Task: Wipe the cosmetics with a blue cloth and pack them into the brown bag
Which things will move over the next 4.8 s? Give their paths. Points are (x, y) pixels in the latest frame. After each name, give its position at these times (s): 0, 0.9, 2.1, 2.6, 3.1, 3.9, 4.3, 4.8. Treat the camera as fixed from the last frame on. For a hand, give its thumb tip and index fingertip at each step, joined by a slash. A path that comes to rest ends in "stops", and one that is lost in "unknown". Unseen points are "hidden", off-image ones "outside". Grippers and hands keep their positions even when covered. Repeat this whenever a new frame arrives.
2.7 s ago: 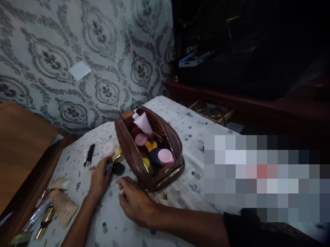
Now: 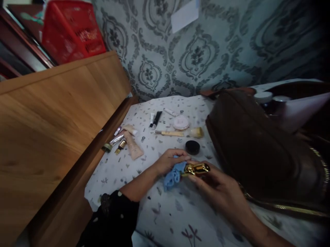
blue cloth: (174, 176) (175, 155) (174, 175) (178, 175) (179, 178) (178, 173) (178, 175) (178, 170)
shiny gold bottle: (197, 169) (182, 166) (186, 172) (187, 173) (199, 169) (201, 161) (200, 164) (203, 160)
left hand: (193, 157)/(186, 163) (184, 153)/(185, 149) (185, 152)/(184, 159) (186, 150)/(184, 159) (192, 153)/(187, 161) (189, 153)/(187, 158) (188, 151)/(186, 158) (179, 145)/(184, 149)
right hand: (188, 174)/(187, 171) (176, 169)/(180, 169) (183, 173)/(181, 170) (183, 182)/(188, 175) (190, 174)/(195, 170) (200, 162)/(199, 162) (196, 165)/(193, 161) (191, 165)/(192, 161)

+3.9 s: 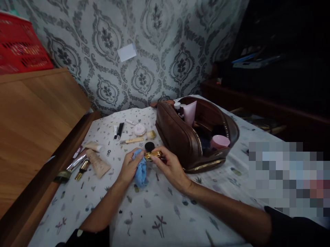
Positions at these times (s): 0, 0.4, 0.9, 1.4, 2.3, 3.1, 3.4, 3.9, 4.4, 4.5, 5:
blue cloth: (140, 172) (141, 173) (140, 169) (139, 168) (136, 167) (195, 164) (192, 171) (189, 176) (190, 147) (190, 147) (187, 148)
shiny gold bottle: (153, 155) (153, 157) (155, 153) (152, 162) (148, 166) (237, 180) (262, 123) (215, 137) (212, 144) stops
left hand: (144, 151)/(146, 156) (144, 149)/(145, 157) (137, 147)/(142, 150) (145, 155)/(144, 153) (143, 154)/(142, 150) (197, 156)/(204, 148) (200, 166)/(218, 154) (187, 176)/(200, 169) (190, 156)/(207, 136) (188, 154)/(207, 135) (182, 157)/(198, 140)
right hand: (151, 155)/(152, 156) (149, 158)/(149, 157) (148, 160)/(149, 157) (147, 166)/(150, 163) (152, 160)/(143, 171) (253, 202)/(220, 172) (259, 120)/(245, 122) (213, 140)/(212, 143) (218, 146)/(219, 153) (216, 146)/(218, 153) (213, 150)/(214, 156)

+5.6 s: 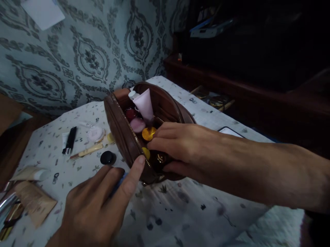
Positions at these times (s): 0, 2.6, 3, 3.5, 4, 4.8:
blue cloth: (119, 184) hidden (27, 223) (72, 216) (83, 223) (72, 221)
gold-capped concealer tube: (10, 221) (9, 210) (44, 208) (95, 205) (100, 196) (91, 196)
large beige tube: (35, 202) (35, 202) (54, 185) (50, 187) stops
left hand: (120, 185)/(143, 158) outside/(4, 212) (36, 206)/(36, 202) (77, 226)/(88, 201) (84, 229)/(86, 205) (70, 204)/(81, 201)
right hand: (163, 162)/(158, 164) (126, 225)/(116, 223) outside (87, 218)/(80, 202) (87, 212)/(93, 208) (66, 226)/(85, 205)

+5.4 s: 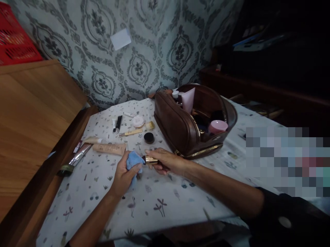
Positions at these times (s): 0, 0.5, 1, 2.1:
blue cloth: (134, 163) (134, 167) (132, 168) (198, 143)
gold-capped concealer tube: (150, 160) (148, 160) (147, 153) (247, 103)
left hand: (140, 162)/(136, 158) (140, 158)/(138, 157) (138, 157)/(129, 147) (183, 140)/(209, 129)
right hand: (143, 150)/(151, 167) (143, 169)/(144, 166) (149, 159)/(143, 154) (253, 99)/(245, 95)

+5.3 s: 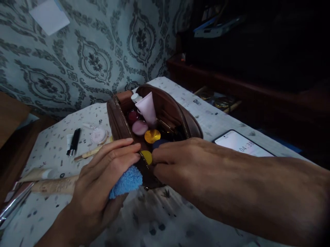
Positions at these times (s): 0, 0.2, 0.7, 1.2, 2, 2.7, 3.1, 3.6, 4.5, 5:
blue cloth: (127, 182) (123, 182) (123, 182) (130, 185) (127, 187) (125, 184) (119, 187) (117, 185) (103, 173) (104, 188)
round black jar: hidden hidden hidden hidden hidden hidden hidden hidden (108, 163) (114, 178)
left hand: (127, 177)/(142, 160) (126, 176)/(139, 159) (126, 176)/(139, 158) (129, 177)/(148, 161) (133, 180)/(146, 162) (129, 180)/(143, 160) (123, 180)/(137, 161) (126, 183)/(136, 162) (106, 163)/(103, 150) (111, 178)/(110, 169)

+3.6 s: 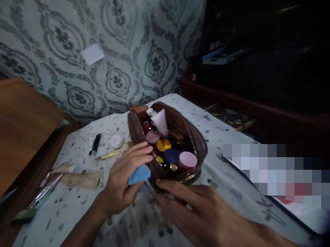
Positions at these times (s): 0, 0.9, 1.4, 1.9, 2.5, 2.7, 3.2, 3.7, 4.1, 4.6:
blue cloth: (139, 175) (119, 173) (120, 186) (129, 194) (122, 193) (123, 194) (124, 191) (114, 192) (114, 193) (117, 197)
round black jar: hidden (124, 165) (129, 178) (129, 183) (130, 189) (131, 182) (128, 179) (120, 182) (125, 185) (126, 187)
left hand: (145, 175)/(154, 160) (123, 165)/(121, 153) (127, 178)/(125, 170) (125, 182)/(129, 181) (122, 171)/(126, 173) (119, 170)/(126, 170) (131, 186)/(131, 171) (117, 183)/(122, 170) (117, 182)/(117, 180) (120, 187)/(123, 179)
right hand: (177, 204)/(161, 209) (125, 196)/(119, 197) (129, 192)/(125, 172) (131, 204)/(123, 186) (128, 198)/(122, 178) (127, 192)/(127, 169) (125, 181)/(129, 168) (115, 189)/(119, 178) (116, 195)/(124, 171) (120, 202)/(120, 176)

